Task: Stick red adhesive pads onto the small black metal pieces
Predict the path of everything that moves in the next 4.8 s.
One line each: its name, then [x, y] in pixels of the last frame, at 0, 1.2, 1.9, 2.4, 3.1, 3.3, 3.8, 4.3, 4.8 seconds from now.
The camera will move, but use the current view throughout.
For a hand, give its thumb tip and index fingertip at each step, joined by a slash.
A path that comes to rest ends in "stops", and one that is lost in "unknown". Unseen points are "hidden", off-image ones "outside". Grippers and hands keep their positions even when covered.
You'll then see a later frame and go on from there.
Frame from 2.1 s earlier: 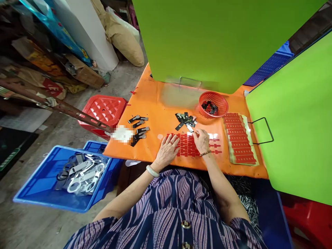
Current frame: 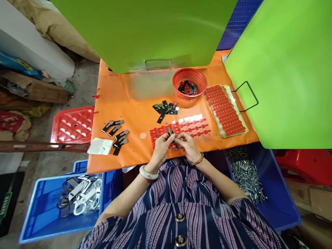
small black metal piece: [170, 133] [176, 137] [176, 137] [176, 137] [175, 139] stops
red adhesive pad: hidden [190, 140] [192, 139] [192, 142] [185, 137] [180, 138] stops
left hand: [176, 134]/[175, 137] [180, 137]/[177, 139] [178, 139]/[177, 139] [178, 138]/[177, 138] [175, 143]/[176, 137] stops
right hand: [174, 139]/[179, 141] [191, 140]/[190, 141] [192, 141]/[190, 137] [189, 142]/[190, 145] [183, 137]/[185, 137] [178, 138]/[180, 139] stops

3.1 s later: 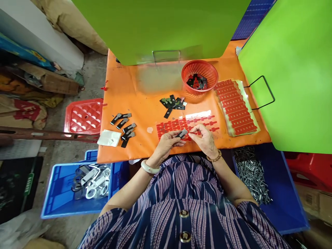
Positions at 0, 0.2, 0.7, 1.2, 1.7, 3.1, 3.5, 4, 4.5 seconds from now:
red adhesive pad: [193, 133] [187, 134] [188, 134] [188, 134] [188, 134] [186, 131] stops
right hand: [190, 133]/[193, 134] [185, 134]/[188, 135] [185, 135]/[187, 136] [185, 134]/[187, 135] [185, 134]/[187, 136] [185, 132]/[184, 135] [186, 131]/[185, 132] [185, 131]/[187, 126] [185, 131]/[186, 127]

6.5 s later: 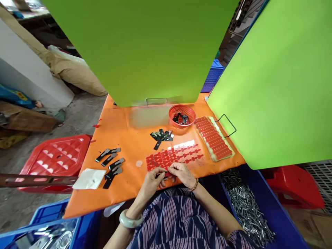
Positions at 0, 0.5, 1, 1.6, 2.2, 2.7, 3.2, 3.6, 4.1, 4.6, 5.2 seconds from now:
small black metal piece: [164, 172] [168, 173] [168, 170] [178, 140] hidden hidden hidden hidden hidden hidden hidden
small black metal piece: [158, 145] [158, 145] [158, 145] [158, 145] [158, 145] [158, 145] [159, 147] [164, 151] [167, 157] [166, 163] [146, 151]
red adhesive pad: [168, 172] [170, 174] [171, 170] [179, 140] hidden hidden hidden hidden hidden hidden hidden
left hand: [167, 173]/[166, 173] [170, 172]/[169, 173] [172, 171]/[170, 171] [164, 164]/[162, 164] [172, 172]/[173, 161] [175, 172]/[175, 160] [176, 171]/[174, 161] [161, 160]/[163, 158] [165, 157]/[164, 161] [165, 165]/[163, 167] [146, 150]/[144, 153]
right hand: [167, 169]/[170, 174] [170, 170]/[172, 174] [169, 171]/[174, 171] [181, 140]/[183, 142] [176, 143]/[176, 144] [162, 145]/[159, 143] [164, 144]/[160, 146] [170, 148]/[167, 151] [174, 152]/[173, 150] [170, 158]/[170, 157] [160, 154]/[158, 154]

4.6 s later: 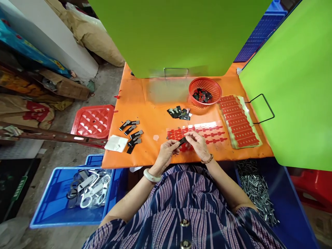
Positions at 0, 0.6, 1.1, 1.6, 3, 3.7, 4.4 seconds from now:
small black metal piece: [182, 141] [162, 126] [165, 124] [165, 125] [167, 130] [181, 142] [183, 144]
red adhesive pad: hidden [172, 132] [172, 132] [171, 131] [195, 140] [192, 144] [192, 146]
left hand: [181, 143]/[178, 144] [163, 126]/[160, 128] [166, 125]/[164, 126] [166, 126]/[164, 126] [165, 130]/[164, 130] [180, 143]/[181, 140] [183, 145]/[184, 141]
right hand: [187, 137]/[186, 136] [176, 131]/[173, 131] [174, 131]/[172, 132] [175, 132]/[172, 132] [192, 141]/[194, 139] [189, 144]/[190, 147] [191, 144]/[189, 148]

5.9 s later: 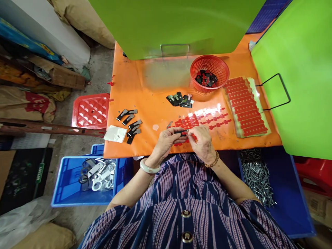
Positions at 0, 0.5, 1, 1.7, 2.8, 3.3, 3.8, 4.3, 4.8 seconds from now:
small black metal piece: [182, 133] [181, 132] [178, 130] [177, 130] [177, 130] [176, 131] [177, 131] [206, 86] hidden
red adhesive pad: [192, 136] [191, 135] [190, 134] [189, 130] [188, 129] [182, 130] [181, 131] [205, 82] hidden
left hand: [183, 134]/[183, 130] [184, 132]/[183, 130] [182, 131]/[181, 128] [182, 132]/[180, 129] [182, 131]/[179, 129] [181, 132]/[179, 129] [182, 132]/[178, 130] [184, 135]/[185, 127] [181, 143]/[185, 133]
right hand: [191, 134]/[189, 139] [191, 133]/[188, 138] [187, 134]/[186, 135] [187, 129]/[188, 131] [186, 128]/[186, 130] [187, 125]/[185, 129] [182, 132]/[183, 132] [208, 88]/[209, 90] [188, 101]/[189, 98]

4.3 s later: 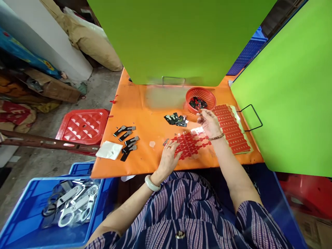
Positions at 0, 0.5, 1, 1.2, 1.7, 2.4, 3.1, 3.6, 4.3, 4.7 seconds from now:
small black metal piece: hidden [182, 119] [186, 123] [181, 137] [177, 146] [176, 147] [176, 147] [176, 146] [181, 148] [182, 149]
red adhesive pad: hidden hidden hidden hidden [188, 137] [188, 136] [189, 138] [192, 138] [192, 149] [192, 150]
left hand: [180, 152]/[181, 144] [177, 161]/[180, 151] [176, 158]/[178, 150] [175, 145]/[173, 141] [177, 146]/[176, 147] [178, 147]/[176, 146] [178, 147]/[176, 146] [176, 146]/[175, 145] [180, 152]/[180, 147] [182, 154]/[182, 147]
right hand: [201, 113]/[202, 114] [184, 121]/[184, 119] [189, 119]/[192, 120] [186, 133]/[189, 133] [191, 138]/[189, 137] [190, 139]/[189, 134] [187, 140]/[188, 141] [189, 139]/[191, 143] [190, 149]/[192, 151] [189, 150]/[191, 152]

